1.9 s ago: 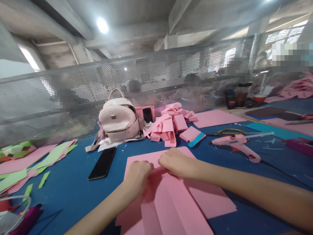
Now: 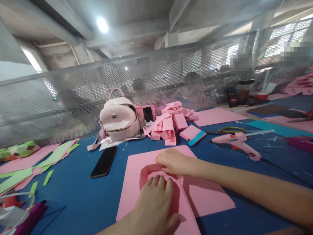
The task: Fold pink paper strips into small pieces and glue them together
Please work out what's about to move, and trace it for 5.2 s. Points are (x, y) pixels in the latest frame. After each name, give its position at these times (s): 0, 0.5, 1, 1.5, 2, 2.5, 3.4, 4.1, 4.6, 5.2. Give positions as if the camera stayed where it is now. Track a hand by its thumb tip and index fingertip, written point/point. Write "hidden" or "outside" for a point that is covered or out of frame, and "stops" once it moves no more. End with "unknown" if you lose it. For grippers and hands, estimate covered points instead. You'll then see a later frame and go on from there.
folded pink paper box: (174, 201) (175, 199) (173, 199) (175, 200) (176, 200) (174, 199) (174, 201) (167, 200) (168, 200) (166, 201)
left hand: (185, 218)/(171, 184) (180, 206)/(168, 180) (181, 206)/(167, 186) (180, 206)/(169, 177) (179, 210)/(167, 177) (175, 209)/(161, 177) (181, 213)/(166, 176) (142, 178)/(148, 174) (140, 172)/(144, 175) (139, 175)/(144, 177)
right hand: (165, 166)/(164, 168) (165, 166)/(165, 167) (175, 166)/(170, 167) (178, 164)/(173, 167) (176, 165)/(172, 167) (176, 165)/(172, 167) (164, 167)/(163, 168) (166, 167)/(164, 169) (174, 167)/(174, 171) (172, 168)/(170, 171)

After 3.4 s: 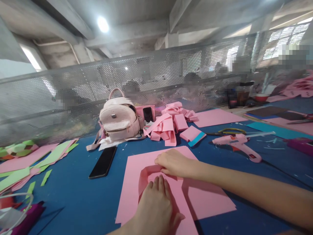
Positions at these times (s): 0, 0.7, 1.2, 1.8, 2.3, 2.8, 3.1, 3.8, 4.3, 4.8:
folded pink paper box: (174, 202) (168, 202) (169, 202) (166, 202) (168, 201) (165, 201) (163, 194) (155, 187) (149, 168) (144, 135)
left hand: (182, 215)/(166, 178) (142, 179)/(148, 175) (140, 173)/(144, 176) (139, 176)/(144, 178) (144, 177)/(148, 178) (147, 175)/(149, 178) (150, 161)/(156, 154) (146, 145)/(158, 148) (134, 136)/(149, 140) (147, 153)/(153, 150)
right hand: (164, 168)/(163, 169) (166, 169)/(165, 170) (174, 168)/(174, 172) (173, 169)/(171, 172) (177, 167)/(174, 170) (172, 173)/(172, 177) (167, 163)/(167, 163) (160, 153)/(166, 159) (160, 143)/(164, 150) (160, 143)/(157, 135)

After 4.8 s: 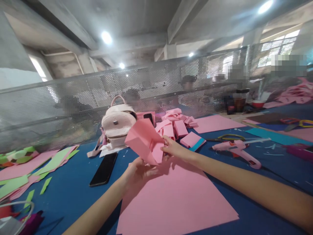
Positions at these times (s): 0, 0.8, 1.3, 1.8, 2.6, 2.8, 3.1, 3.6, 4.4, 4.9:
folded pink paper box: (145, 142) (142, 146) (148, 145) (147, 147) (147, 147) (147, 147) (147, 148) (148, 148) (150, 148) (151, 151)
left hand: (149, 160)/(154, 156) (148, 157)/(142, 150) (142, 159)/(140, 149) (141, 157)/(139, 151) (140, 157)/(139, 151) (141, 157)/(140, 152) (142, 158)/(140, 153) (143, 158)/(141, 154) (144, 160)/(142, 152) (146, 161)/(145, 153)
right hand: (161, 150)/(157, 141) (158, 153)/(156, 144) (159, 156)/(152, 146) (156, 160)/(150, 146) (157, 159)/(151, 147) (157, 159)/(152, 148) (157, 159)/(152, 147) (158, 159)/(153, 148) (160, 157)/(155, 148) (160, 157)/(154, 147)

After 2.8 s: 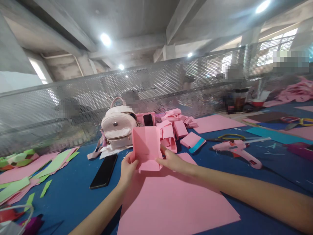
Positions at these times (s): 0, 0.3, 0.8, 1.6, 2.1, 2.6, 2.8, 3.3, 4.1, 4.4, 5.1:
folded pink paper box: (147, 148) (147, 149) (148, 149) (150, 149) (151, 152) (152, 151) (156, 152) (164, 153) (166, 156) stops
left hand: (141, 159)/(140, 153) (142, 160)/(140, 155) (143, 160)/(141, 155) (144, 161)/(142, 153) (146, 162)/(145, 154) (145, 159)/(140, 149) (154, 168)/(149, 150) (145, 163)/(152, 152) (149, 133)/(148, 130) (151, 134)/(149, 131) (152, 131)/(151, 129)
right hand: (157, 160)/(152, 149) (157, 160)/(152, 148) (158, 160)/(153, 149) (160, 158)/(155, 149) (160, 158)/(154, 148) (159, 155)/(154, 147) (161, 148)/(158, 140) (173, 115)/(166, 121) (146, 129)/(146, 126) (147, 129)/(147, 126) (144, 114)/(145, 112)

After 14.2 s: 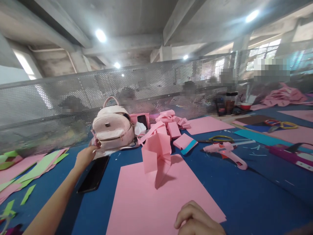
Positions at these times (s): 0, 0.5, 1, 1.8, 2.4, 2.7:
left hand: (95, 150)/(100, 149) (88, 151)/(94, 151) (151, 170)/(139, 151) (143, 176)/(147, 163) (145, 178)/(147, 164) (145, 179)/(147, 164)

